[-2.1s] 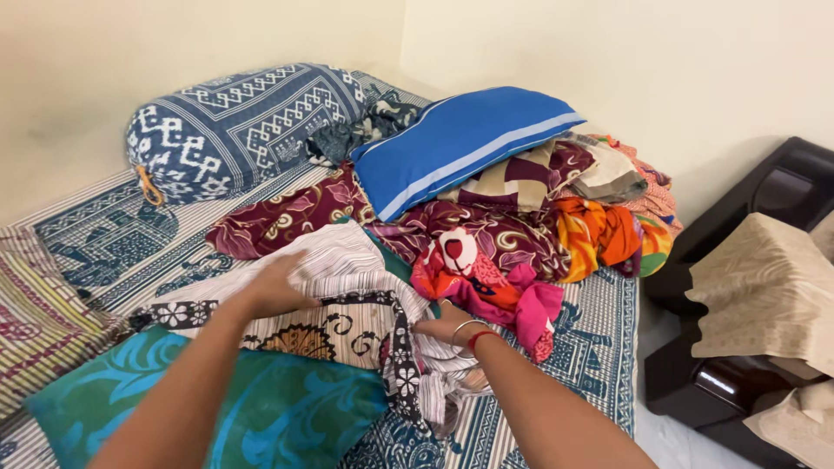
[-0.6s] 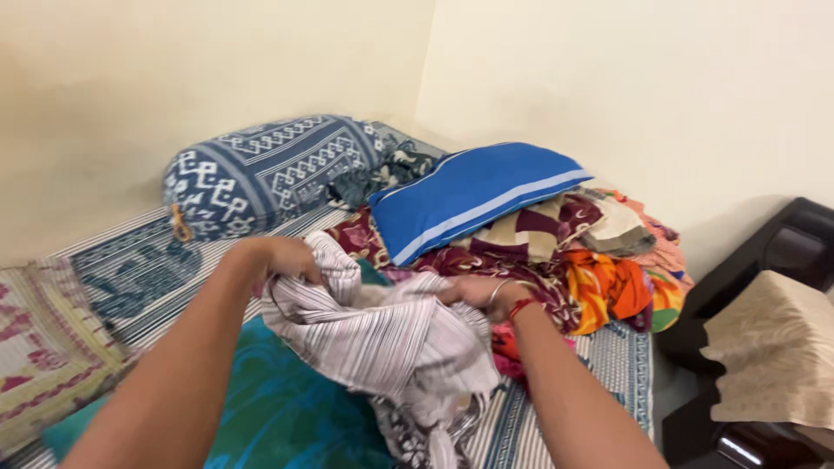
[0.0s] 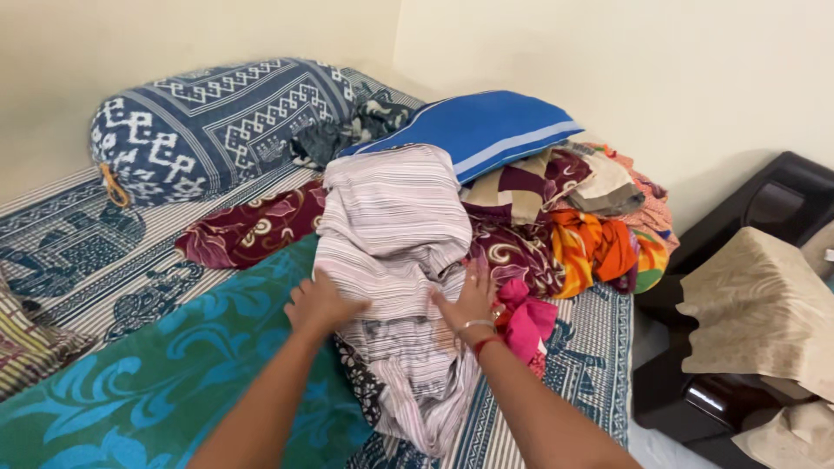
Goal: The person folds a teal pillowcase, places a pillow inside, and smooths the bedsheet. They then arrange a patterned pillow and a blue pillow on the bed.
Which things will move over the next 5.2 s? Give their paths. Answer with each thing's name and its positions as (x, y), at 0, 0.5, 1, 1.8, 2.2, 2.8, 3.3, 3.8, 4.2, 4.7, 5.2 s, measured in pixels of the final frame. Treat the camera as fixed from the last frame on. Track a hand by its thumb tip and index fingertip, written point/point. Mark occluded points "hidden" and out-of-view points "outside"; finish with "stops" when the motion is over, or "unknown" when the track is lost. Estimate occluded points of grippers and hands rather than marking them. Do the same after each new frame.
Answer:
teal patterned pillow: (195, 378) (195, 378) (216, 375) (134, 449) outside (41, 446) (45, 461) (73, 446) outside outside outside
white striped pillowcase: (397, 280) (380, 251) (377, 237) (387, 285) (358, 308) (348, 319) (348, 319) (348, 319) (348, 319) (348, 319) (370, 292)
left hand: (371, 308)/(317, 269) (307, 286)/(283, 266) (282, 298)/(230, 276) (196, 299)/(162, 276) (70, 262)/(18, 228) (77, 298)/(37, 244) (133, 242)/(140, 241) (185, 268)/(141, 225) (272, 382)/(216, 257) (274, 376)/(240, 276) (254, 392)/(251, 296)
right hand: (430, 290)/(476, 259) (341, 332)/(365, 329) (354, 306)/(392, 302) (352, 324)/(355, 288) (251, 335)/(268, 324) (348, 290)/(341, 306) (313, 346)/(331, 321) (278, 309)/(321, 316) (270, 281)/(296, 303) (280, 300)/(294, 328) (389, 351)/(394, 349)

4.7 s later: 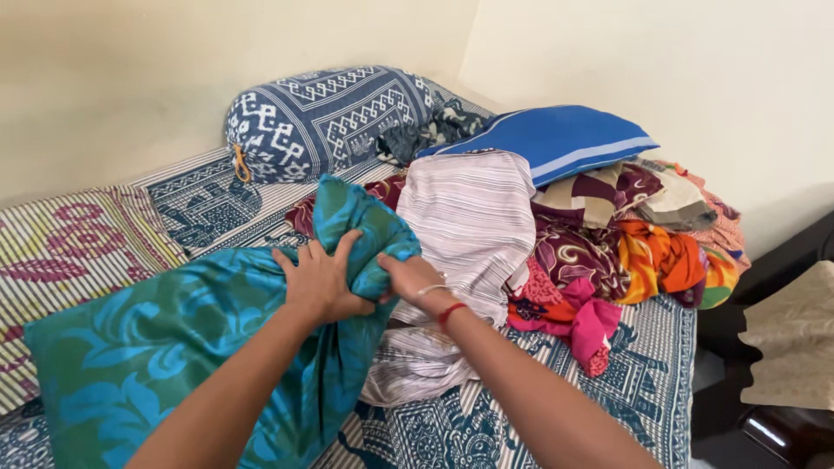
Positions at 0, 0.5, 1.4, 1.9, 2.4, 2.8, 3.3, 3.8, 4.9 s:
teal patterned pillow: (222, 345) (205, 359) (226, 348) (231, 389) (208, 380) (233, 368) (249, 366) (266, 363) (197, 349)
white striped pillowcase: (463, 254) (458, 258) (464, 233) (476, 231) (475, 261) (486, 247) (472, 229) (455, 205) (399, 243)
left hand: (372, 316)/(353, 232) (352, 329)/(355, 252) (340, 336)/(357, 257) (351, 391)/(389, 309) (360, 349)/(376, 266) (393, 356)/(406, 279) (409, 371)/(425, 296) (418, 381)/(438, 310) (344, 232)/(323, 207)
right hand: (380, 257)/(383, 285) (454, 322)/(457, 323) (453, 310)/(433, 268) (450, 298)/(429, 237) (455, 334)/(415, 266) (426, 302)/(407, 232) (434, 251)/(443, 224) (433, 220)/(444, 222) (385, 303)/(401, 263)

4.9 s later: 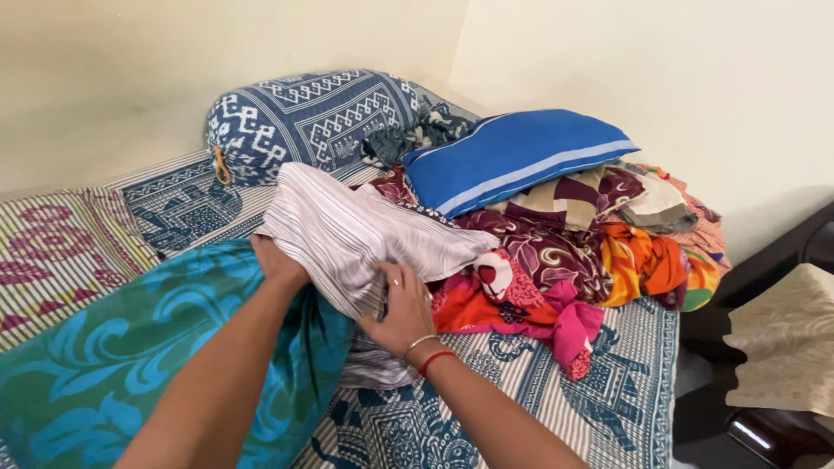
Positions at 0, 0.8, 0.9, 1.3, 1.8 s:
teal patterned pillow: (169, 358) (251, 340) (257, 339) (301, 355) (296, 331)
white striped pillowcase: (371, 248) (411, 249) (415, 259) (433, 252) (430, 246)
left hand: (324, 237)/(302, 212) (383, 238)/(366, 209) (366, 292)/(355, 236) (299, 271)/(270, 248) (339, 242)/(324, 233)
right hand: (363, 308)/(379, 268) (434, 299)/(431, 305) (432, 282)/(435, 281) (370, 257)/(381, 237) (358, 232)/(363, 200)

